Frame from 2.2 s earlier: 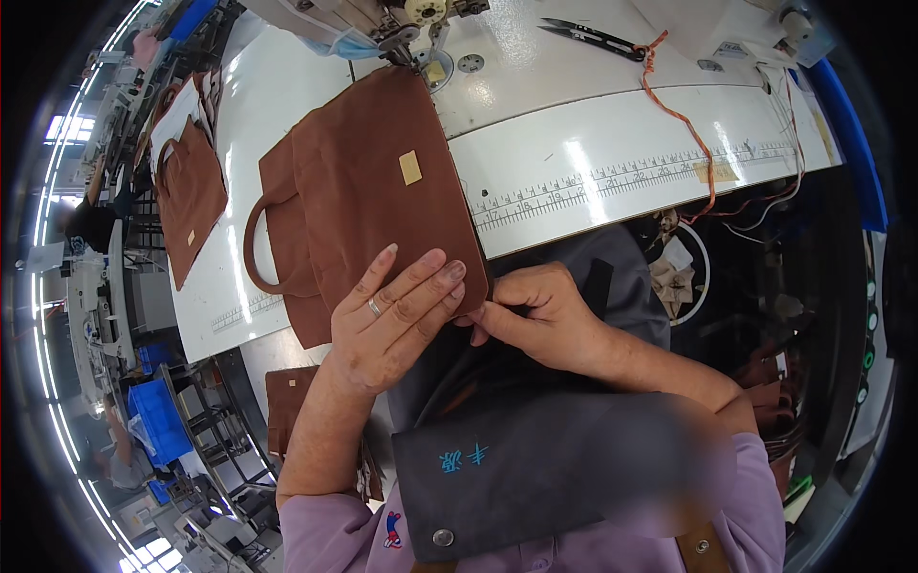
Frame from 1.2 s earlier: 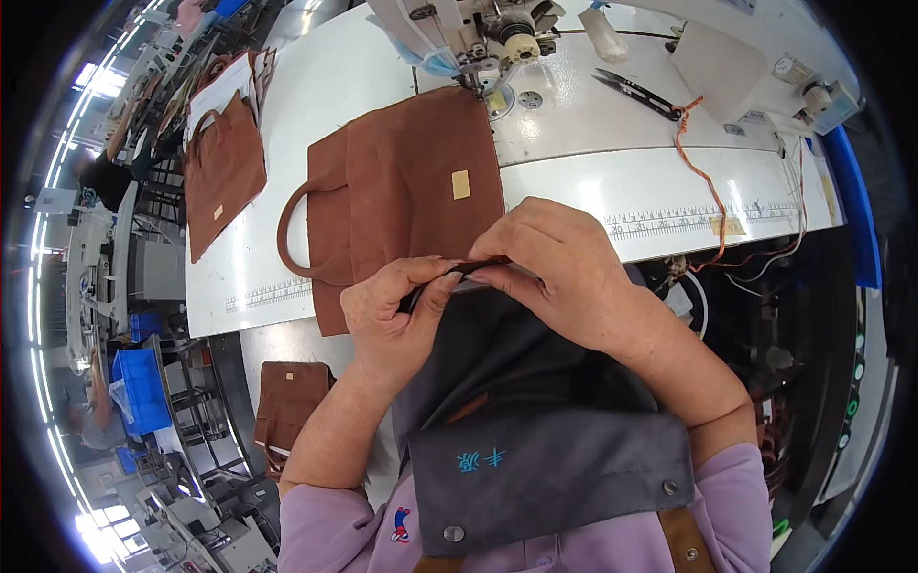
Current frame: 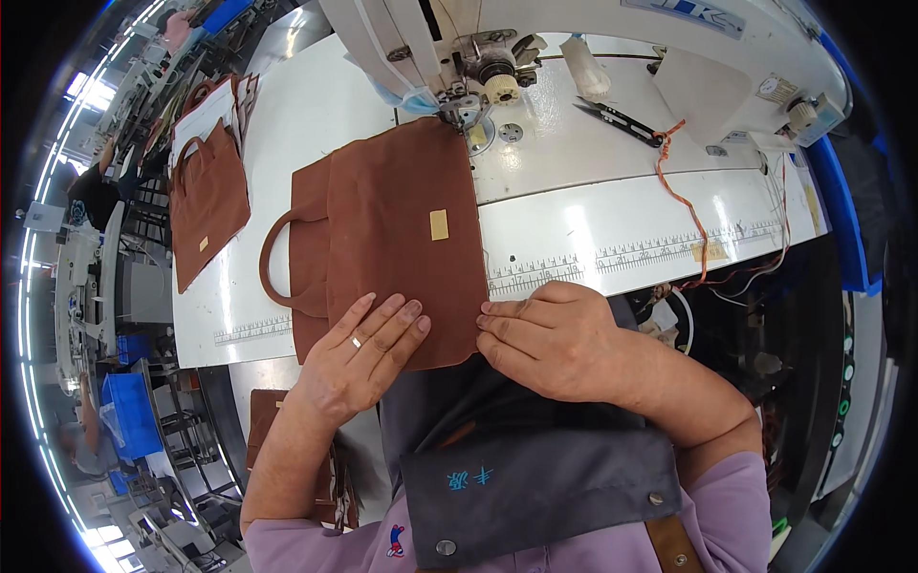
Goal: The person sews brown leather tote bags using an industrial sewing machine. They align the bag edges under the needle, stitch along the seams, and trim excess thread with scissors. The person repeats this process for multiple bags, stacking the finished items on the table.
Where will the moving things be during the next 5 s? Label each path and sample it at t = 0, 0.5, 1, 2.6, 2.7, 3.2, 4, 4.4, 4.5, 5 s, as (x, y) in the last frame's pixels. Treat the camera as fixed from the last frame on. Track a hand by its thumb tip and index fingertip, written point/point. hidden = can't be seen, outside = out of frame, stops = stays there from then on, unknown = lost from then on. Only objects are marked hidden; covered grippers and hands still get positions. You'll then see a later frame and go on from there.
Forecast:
brown tote bag panel with handle and gold label: (384, 241) (384, 239) (384, 230) (362, 145) (362, 143) (350, 124) (340, 144) (339, 145) (339, 145) (340, 213)
left hand: (395, 348)/(419, 317) (435, 342)/(452, 298) (478, 292)/(485, 237) (455, 208)/(462, 189) (454, 201)/(463, 185) (448, 163)/(454, 150) (443, 172)/(456, 150) (445, 163)/(458, 141) (445, 161)/(458, 139) (452, 202)/(434, 139)
right hand: (501, 349)/(495, 339) (509, 358)/(499, 342) (519, 335)/(510, 321) (491, 193)/(486, 180) (495, 188)/(487, 174) (494, 176)/(482, 152) (494, 170)/(480, 151) (493, 170)/(481, 152) (492, 169)/(480, 151) (496, 163)/(494, 150)

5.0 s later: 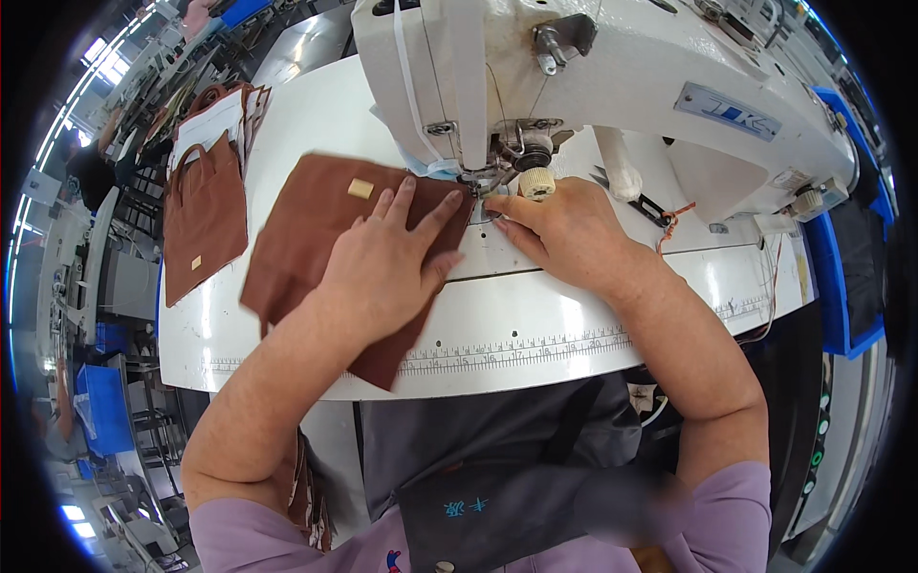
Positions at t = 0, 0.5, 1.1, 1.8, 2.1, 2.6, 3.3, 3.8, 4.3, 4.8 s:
brown tote bag panel with handle and gold label: (341, 258) (363, 297) (370, 292) (363, 284) (362, 285) (366, 288) stops
left hand: (456, 260)/(444, 192) (474, 263)/(457, 230) (434, 250)/(423, 255) (455, 254)/(460, 212) (458, 249)/(462, 209) (459, 246)/(469, 206) (451, 283)/(469, 257) (446, 301)/(465, 277) (455, 305)/(469, 281) (458, 310)/(469, 282)
right hand: (505, 226)/(504, 211) (498, 257)/(485, 236) (488, 260)/(479, 239) (481, 308)/(463, 287) (482, 314)/(466, 288) (495, 313)/(481, 284) (515, 304)/(497, 298) (516, 278)/(501, 270) (502, 286)/(494, 274) (506, 287)/(502, 274)

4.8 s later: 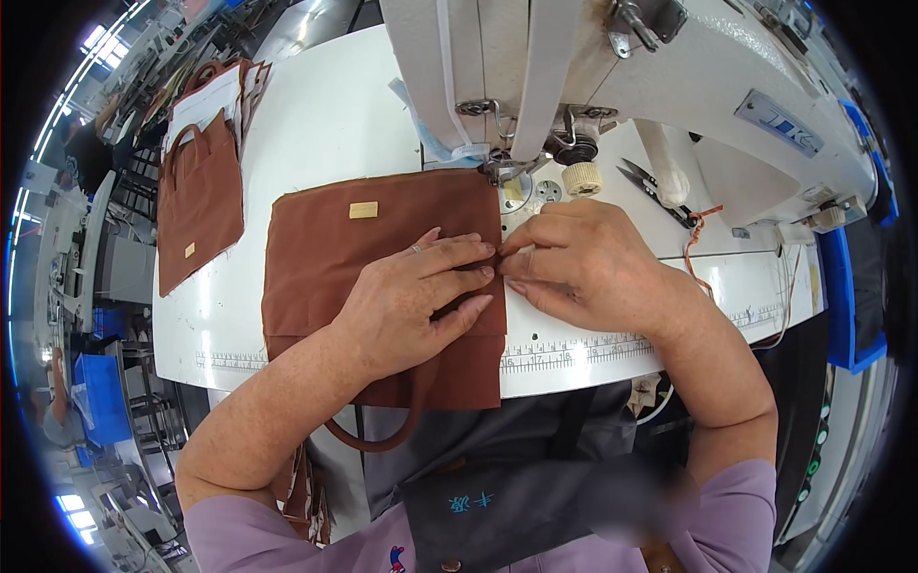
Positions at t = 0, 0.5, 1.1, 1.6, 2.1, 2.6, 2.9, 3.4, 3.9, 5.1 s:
brown tote bag panel with handle and gold label: (380, 284) (376, 273) (370, 271) (375, 274) (381, 276) (382, 250) (383, 249) (381, 248) (379, 217) (378, 212)
left hand: (472, 305)/(484, 276) (490, 314)/(478, 288) (452, 306)/(437, 304) (459, 278)/(497, 225) (471, 280)/(496, 227) (475, 246)/(492, 212) (477, 258)/(488, 232) (472, 254)/(484, 228) (470, 201)/(477, 184) (457, 238)/(484, 220)
right hand: (525, 283)/(521, 270) (517, 289)/(521, 263) (510, 277)/(499, 261) (517, 284)/(520, 276) (526, 280)/(526, 271) (531, 254)/(522, 236) (533, 256)/(530, 244) (530, 247)/(523, 236) (531, 224)/(520, 199) (515, 258)/(523, 249)

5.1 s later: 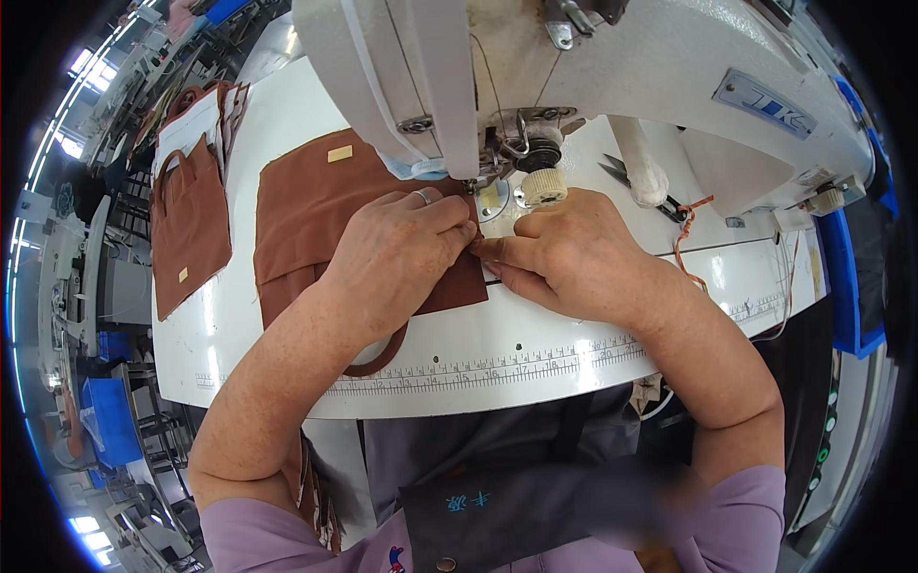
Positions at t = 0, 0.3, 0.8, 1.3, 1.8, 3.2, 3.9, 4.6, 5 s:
brown tote bag panel with handle and gold label: (361, 226) (364, 225) (362, 215) (350, 195) (344, 267) (333, 302) stops
left hand: (439, 248)/(465, 229) (454, 288)/(469, 234) (451, 258)/(462, 216) (443, 214)/(454, 180) (421, 345)/(437, 292) (352, 422)/(357, 401) (349, 420)/(355, 399) (348, 421)/(355, 400) (348, 429)/(356, 408)
right hand: (498, 266)/(507, 256) (510, 265)/(498, 236) (507, 251)/(501, 220) (504, 236)/(509, 211) (510, 214)/(508, 194) (507, 219)/(496, 194) (512, 219)/(496, 192) stops

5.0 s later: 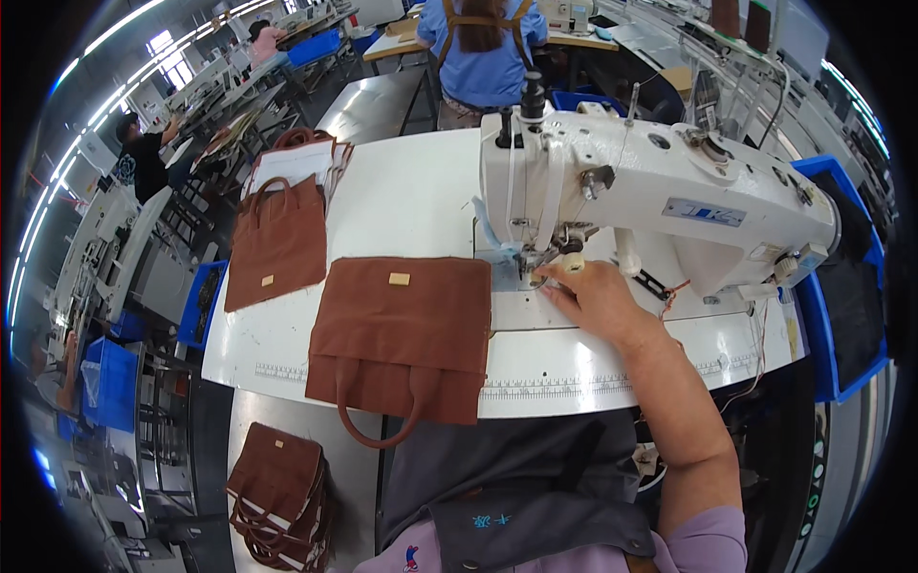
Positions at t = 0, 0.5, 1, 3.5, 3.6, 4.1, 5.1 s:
brown tote bag panel with handle and gold label: (402, 335) (402, 335) (404, 336) (275, 468) (273, 464) (276, 470) (298, 530)
left hand: (381, 446)/(389, 433) outside (354, 416)/(382, 421) (276, 499)/(269, 507) (269, 493)/(262, 505) (276, 493)/(266, 493) (195, 487)/(209, 485)
right hand: (547, 291)/(539, 275) (548, 287)/(541, 270) (555, 291)/(547, 280) (475, 329)/(453, 297) (439, 384)/(417, 341) outside (403, 510)/(367, 472)

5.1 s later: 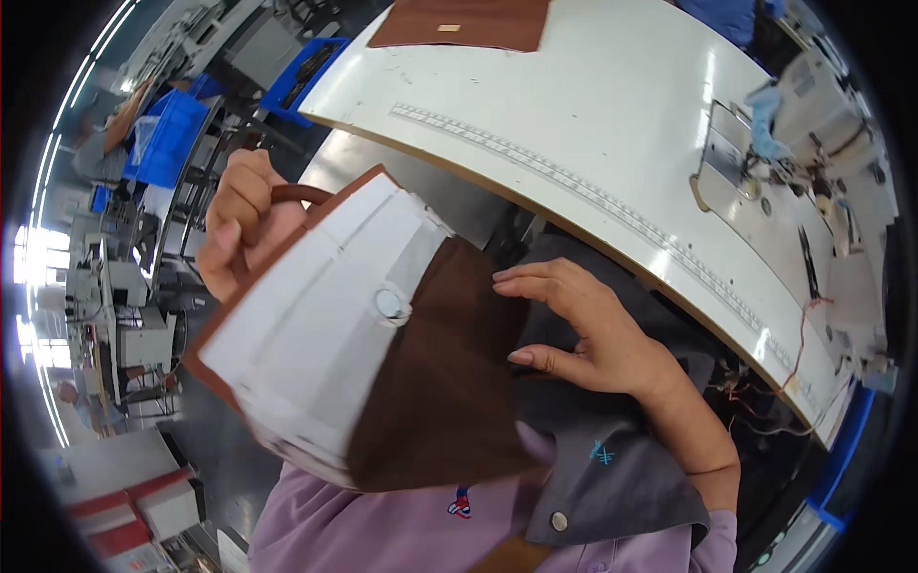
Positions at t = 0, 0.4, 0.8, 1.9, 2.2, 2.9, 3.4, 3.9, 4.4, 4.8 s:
brown tote bag panel with handle and gold label: (376, 341) (370, 268) (375, 252) (388, 266) (399, 250) (611, 134) (601, 196) (619, 202) (618, 209) (607, 216)
left hand: (231, 235)/(253, 238) (302, 116)/(331, 137) (321, 113)/(344, 134) (313, 123)/(347, 138) (296, 123)/(342, 129) outside/(374, 28) (509, 57)/(475, 68) (674, 198)/(697, 178) (692, 192)/(704, 161) (691, 183)/(695, 165)
right hand: (521, 358)/(508, 288) (544, 375)/(546, 305) (463, 363)/(447, 334) (461, 382)/(466, 385) (458, 354)/(444, 337) (567, 287)/(573, 210) (680, 253)/(681, 215) (652, 312)/(658, 281) (643, 330)/(645, 308) (668, 295)/(679, 255)

